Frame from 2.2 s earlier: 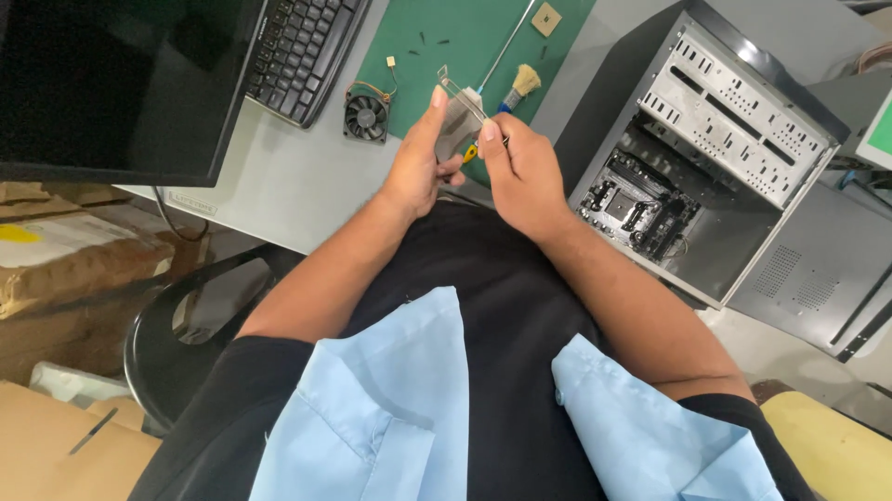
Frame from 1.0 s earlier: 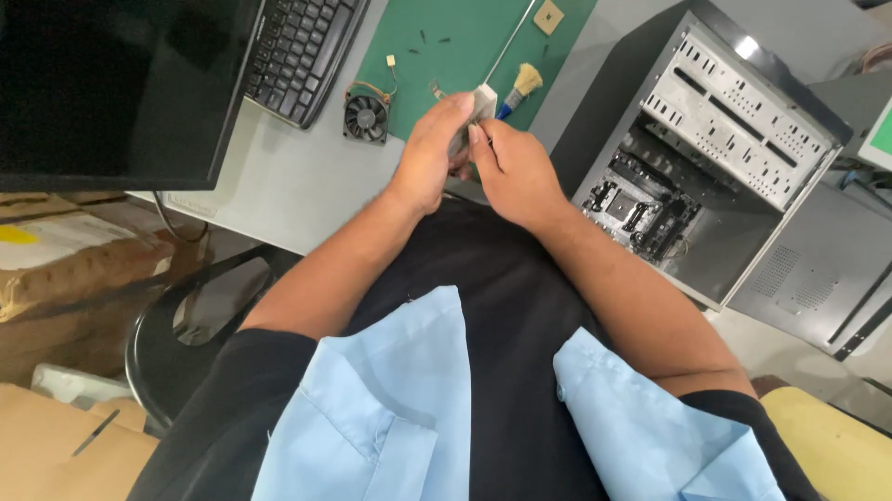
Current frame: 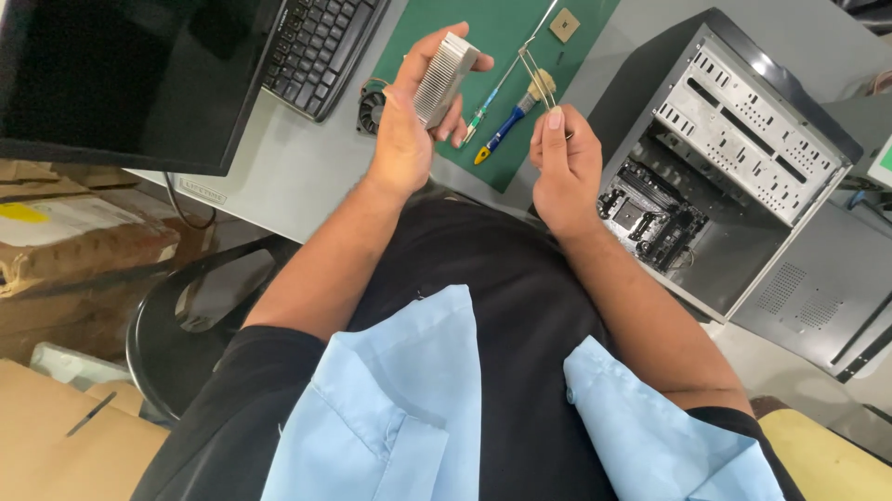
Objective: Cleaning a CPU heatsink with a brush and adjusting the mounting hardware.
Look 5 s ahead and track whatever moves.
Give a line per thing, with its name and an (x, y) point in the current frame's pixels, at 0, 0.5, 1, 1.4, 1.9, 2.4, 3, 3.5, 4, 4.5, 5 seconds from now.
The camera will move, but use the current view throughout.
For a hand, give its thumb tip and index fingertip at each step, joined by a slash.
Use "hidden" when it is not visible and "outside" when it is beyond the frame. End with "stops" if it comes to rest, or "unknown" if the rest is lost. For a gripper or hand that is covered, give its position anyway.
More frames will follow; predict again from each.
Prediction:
finned aluminum heatsink: (442, 81) (436, 90) (434, 91) (436, 93) (434, 98) (425, 103) (428, 106) (416, 85) (402, 78) (394, 75) (391, 79)
metal wire retention clip: (544, 92) (536, 91) (534, 86) (530, 88) (535, 96) (536, 95) (537, 94) (531, 95) (527, 98) stops
left hand: (389, 91)/(463, 33) (362, 92)/(466, 48) (390, 132)/(459, 44) (414, 126)/(450, 54) (411, 140)/(449, 55) (377, 148)/(447, 57) (371, 139)/(455, 66) (389, 137)/(426, 40) (378, 112)/(403, 31) (382, 114)/(384, 27) (378, 115)/(383, 35)
right hand: (556, 114)/(538, 148) (549, 113)/(532, 146) (546, 107)/(530, 143) (542, 109)/(527, 144) (547, 114)/(532, 149) (547, 114)/(532, 148) (547, 112)/(533, 146) (541, 112)/(530, 146) (538, 113)/(527, 147) stops

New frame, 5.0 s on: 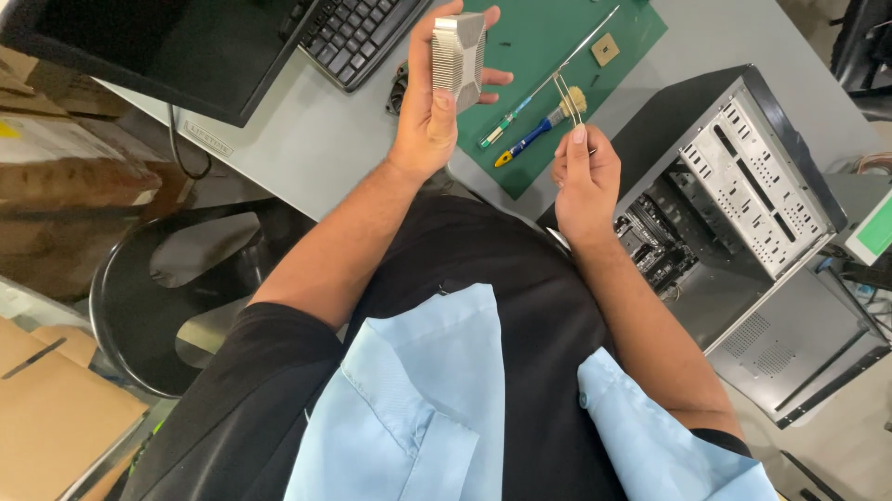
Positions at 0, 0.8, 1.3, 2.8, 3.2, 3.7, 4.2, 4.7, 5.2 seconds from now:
finned aluminum heatsink: (459, 61) (457, 62) (459, 61) (465, 64) (470, 71) (491, 83) (495, 85) (495, 92) (503, 104)
metal wire retention clip: (574, 113) (458, 87) (461, 83) (461, 83) (464, 89) (485, 95) (488, 100) (487, 105) (497, 113)
left hand: (442, 95)/(457, 15) (445, 103)/(461, 14) (445, 101)/(462, 12) (448, 107)/(474, 15) (452, 107)/(481, 24) (468, 106)/(510, 41) (474, 107)/(516, 44) (472, 114)/(514, 51) (513, 118)/(521, 70)
right hand: (580, 131)/(562, 161) (483, 101)/(500, 127) (484, 94)/(500, 123) (488, 97)/(490, 118) (488, 102)/(484, 129) (506, 112)/(499, 139) (511, 117)/(503, 143) (505, 122)/(506, 154) (514, 126)/(511, 155)

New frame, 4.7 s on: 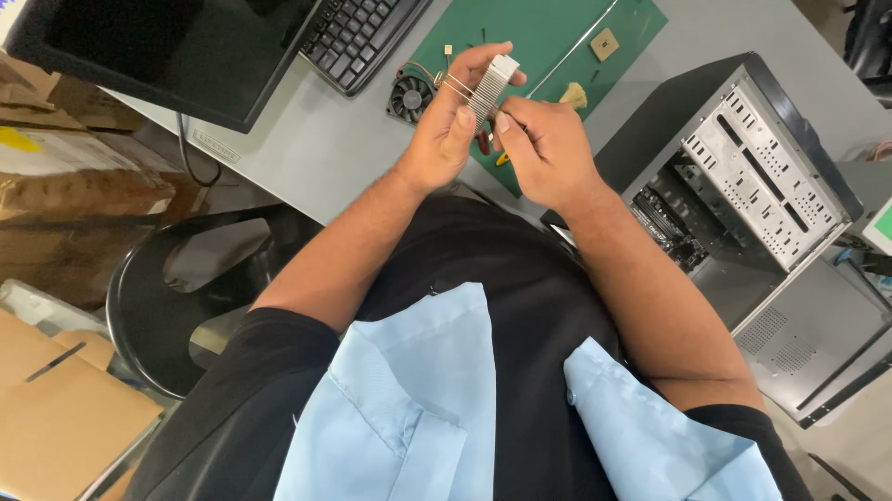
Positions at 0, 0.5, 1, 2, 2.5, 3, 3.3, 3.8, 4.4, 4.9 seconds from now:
finned aluminum heatsink: (489, 90) (500, 103) (526, 137) (547, 144) (535, 138) (531, 130) (538, 133) (535, 136) (520, 119) (449, 133)
metal wire retention clip: (484, 104) (496, 112) (519, 142) (534, 154) (544, 154) (532, 146) (539, 146) (551, 133) (604, 124) (590, 127)
left hand: (467, 113)/(508, 50) (511, 116)/(517, 69) (545, 151)/(497, 72) (565, 175)/(511, 58) (544, 144)/(507, 96) (546, 131)/(500, 89) (552, 144)/(499, 90) (538, 154)/(503, 61) (502, 77)/(564, 94) (451, 41)/(470, 120)
right hand: (503, 120)/(505, 152) (513, 124)/(510, 153) (533, 157)/(532, 184) (551, 166)/(542, 194) (551, 160)/(547, 195) (541, 162)/(536, 192) (543, 159)/(534, 188) (562, 155)/(549, 183) (605, 145)/(585, 167) (593, 152)/(577, 176)

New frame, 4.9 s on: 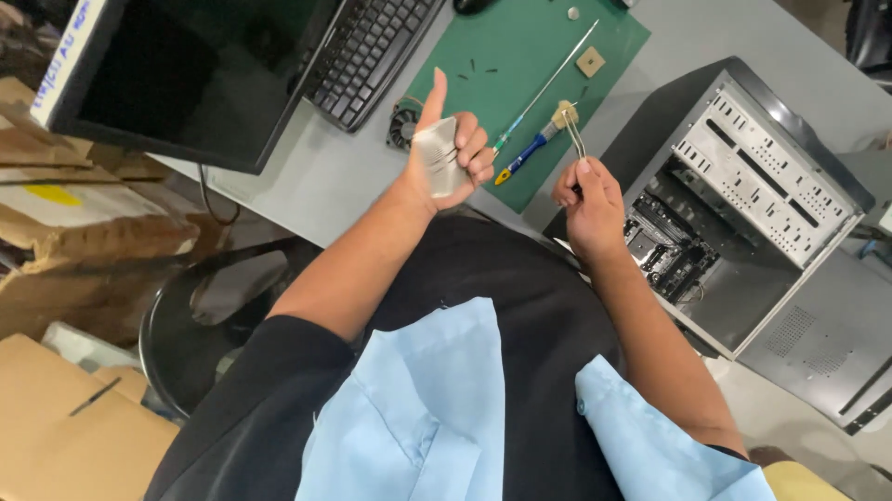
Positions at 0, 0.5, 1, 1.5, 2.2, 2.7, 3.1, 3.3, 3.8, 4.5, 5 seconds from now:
finned aluminum heatsink: (440, 157) (439, 162) (447, 154) (445, 157) (448, 162) (449, 165) (449, 166) (449, 166) (452, 168) (478, 179) (475, 177)
metal wire retention clip: (577, 141) (568, 143) (567, 143) (546, 144) (511, 140) (477, 171) (456, 175) (456, 176) (458, 175) (474, 180) (486, 181)
left hand: (436, 75)/(458, 144) (459, 82)/(463, 150) (459, 81)/(467, 144) (456, 80)/(463, 146) (454, 88)/(462, 152) (457, 91)/(464, 154) (455, 91)/(463, 156) (455, 91)/(464, 154) (461, 92)/(467, 157) (480, 113)/(467, 161) (480, 119)/(482, 171)
right hand: (583, 164)/(570, 188) (571, 163)/(562, 187) (570, 162)/(562, 186) (557, 161)/(548, 190) (527, 155)/(532, 185) (492, 173)/(515, 197) (478, 179)/(506, 194) (478, 180)/(507, 195) (482, 178)/(506, 194) (494, 187)/(514, 207) (508, 189)/(527, 209)

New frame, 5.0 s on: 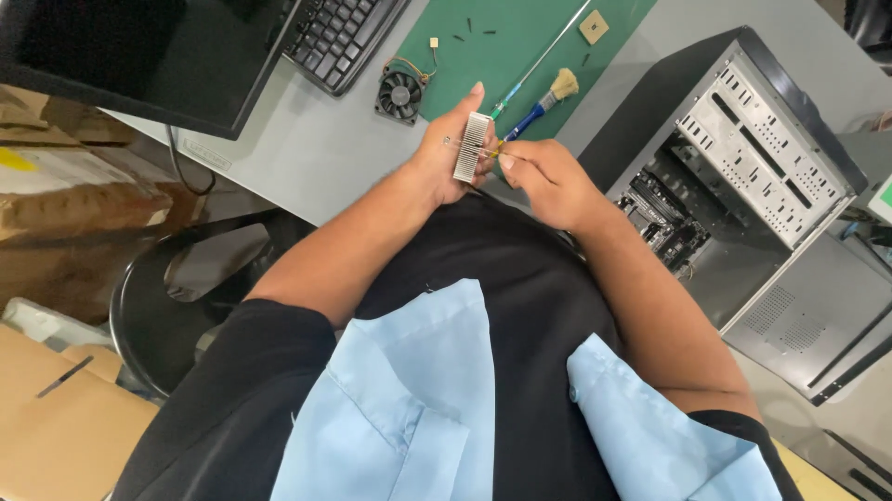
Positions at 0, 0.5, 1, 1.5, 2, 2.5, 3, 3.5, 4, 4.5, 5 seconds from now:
finned aluminum heatsink: (472, 147) (486, 154) (499, 166) (497, 145) (589, 156) (570, 167) (559, 179) (545, 203) (523, 199) (501, 152) (459, 131)
metal wire retention clip: (485, 152) (504, 162) (495, 165) (494, 148) (590, 154) (565, 163) (549, 171) (560, 202) (538, 196) (522, 148) (571, 107)
left hand: (479, 84)/(480, 141) (492, 85)/(486, 130) (488, 103)/(496, 138) (468, 76)/(492, 120) (570, 135)/(569, 156) (569, 105)/(574, 143) (555, 122)/(556, 164) (537, 160)/(547, 196) (510, 151)/(524, 190) (488, 91)/(502, 142) (419, 59)/(481, 103)
right hand: (508, 161)/(528, 183) (520, 168)/(539, 195) (517, 168)/(522, 197) (514, 140)/(491, 132) (580, 149)/(582, 134) (594, 170)/(571, 180) (586, 175)/(554, 180) (588, 204)/(576, 229) (565, 196)/(556, 219) (549, 149)/(551, 180) (596, 122)/(599, 148)

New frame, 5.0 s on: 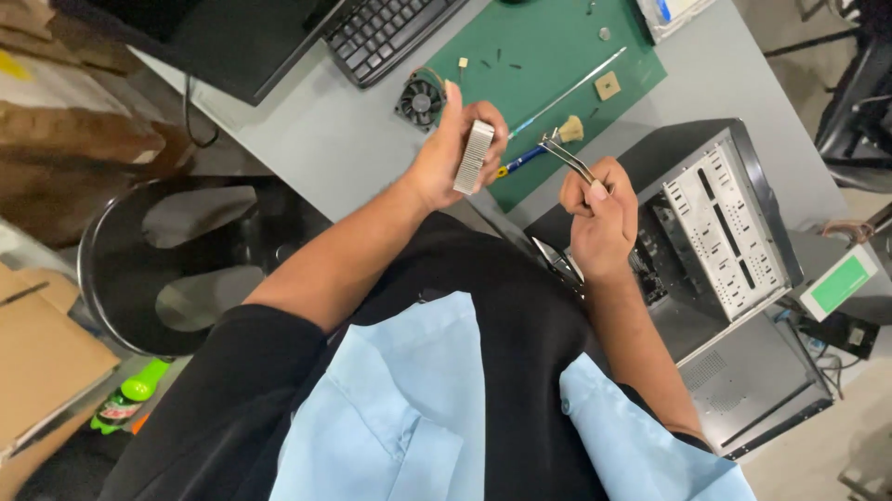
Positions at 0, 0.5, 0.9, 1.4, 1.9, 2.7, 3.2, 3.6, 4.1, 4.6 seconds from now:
finned aluminum heatsink: (474, 157) (473, 165) (469, 170) (446, 173) (434, 175) (436, 177) (438, 180) (442, 179) (443, 174) (449, 176)
metal wire retention clip: (576, 164) (570, 173) (545, 181) (532, 187) (528, 192) (477, 201) (449, 196) (453, 194) (454, 193) (459, 190)
left hand: (453, 86)/(499, 138) (474, 96)/(524, 122) (472, 107)/(492, 143) (449, 111)/(470, 147) (439, 113)/(460, 152) (442, 118)/(459, 154) (444, 122)/(461, 159) (448, 120)/(464, 158) (451, 115)/(465, 153) (460, 119)/(471, 157)
right hand: (593, 183)/(591, 204) (585, 195)/(595, 212) (565, 201)/(566, 219) (551, 204)/(558, 223) (546, 208)/(551, 228) (496, 208)/(502, 227) (470, 204)/(474, 216) (474, 204)/(480, 215) (474, 203)/(478, 214) (478, 201)/(486, 214)

